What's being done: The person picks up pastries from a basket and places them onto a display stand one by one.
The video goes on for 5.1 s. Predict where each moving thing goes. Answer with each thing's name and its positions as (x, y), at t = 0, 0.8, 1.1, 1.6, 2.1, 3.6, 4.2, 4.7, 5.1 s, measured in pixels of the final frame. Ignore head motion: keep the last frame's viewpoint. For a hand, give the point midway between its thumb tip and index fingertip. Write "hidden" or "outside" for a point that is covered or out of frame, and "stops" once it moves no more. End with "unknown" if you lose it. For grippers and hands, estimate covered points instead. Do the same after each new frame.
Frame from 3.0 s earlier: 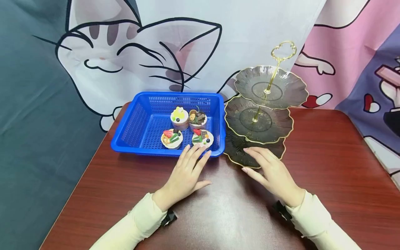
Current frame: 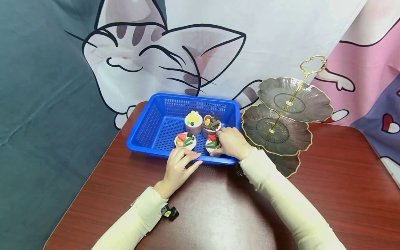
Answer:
fruit tart with strawberry, chocolate and blueberry: (214, 144) (213, 144) (212, 143) (212, 137) (215, 141) (284, 141) (297, 144) (304, 130) (294, 124)
right hand: (214, 146) (214, 146) (213, 144) (212, 137) (214, 141) (283, 143) (300, 144) (308, 130) (296, 112)

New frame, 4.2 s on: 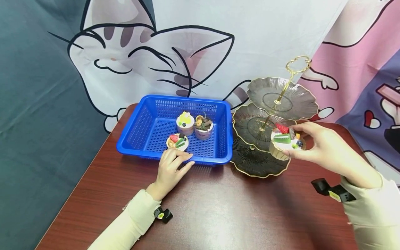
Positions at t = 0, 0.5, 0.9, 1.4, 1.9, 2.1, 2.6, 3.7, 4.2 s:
fruit tart with strawberry, chocolate and blueberry: (285, 142) (292, 128) (282, 123) (277, 122) stops
right hand: (288, 142) (296, 128) (284, 111) (278, 110) (276, 113) (279, 113) (285, 124) (244, 144) (207, 144)

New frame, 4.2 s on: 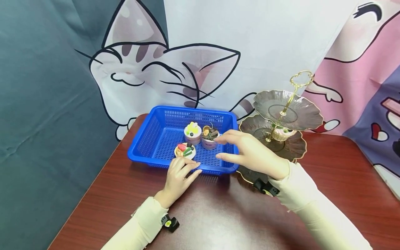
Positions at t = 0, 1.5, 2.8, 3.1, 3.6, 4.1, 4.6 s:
right hand: (215, 150) (191, 129) (186, 149) (186, 150) (186, 152) stops

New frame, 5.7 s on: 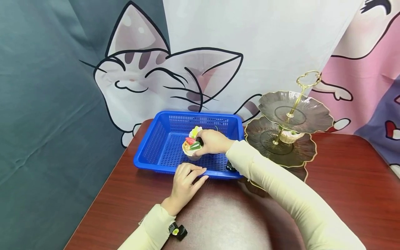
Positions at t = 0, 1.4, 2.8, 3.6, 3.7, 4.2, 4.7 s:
fruit tart with strawberry, orange and dark berries: (193, 148) (203, 146) (230, 148) (253, 149) (256, 149) (269, 146) (280, 144)
right hand: (194, 149) (204, 146) (233, 149) (255, 150) (258, 150) (271, 148) (281, 146)

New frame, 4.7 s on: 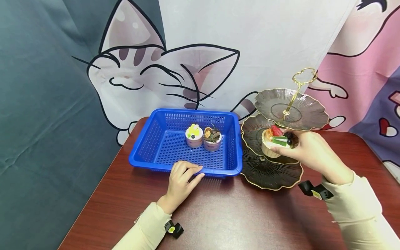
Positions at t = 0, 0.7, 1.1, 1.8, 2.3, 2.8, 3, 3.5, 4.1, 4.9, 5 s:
right hand: (277, 143) (283, 144) (283, 145) (284, 143) (290, 142) (294, 145) (293, 148) (265, 154) (231, 147) (209, 132) (209, 132)

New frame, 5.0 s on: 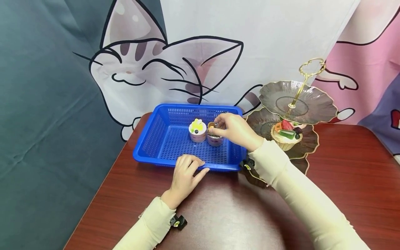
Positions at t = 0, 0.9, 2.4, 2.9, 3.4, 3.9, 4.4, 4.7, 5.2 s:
right hand: (212, 128) (208, 119) (213, 128) (215, 130) (215, 132) (215, 133) (216, 135) (215, 134) (215, 130)

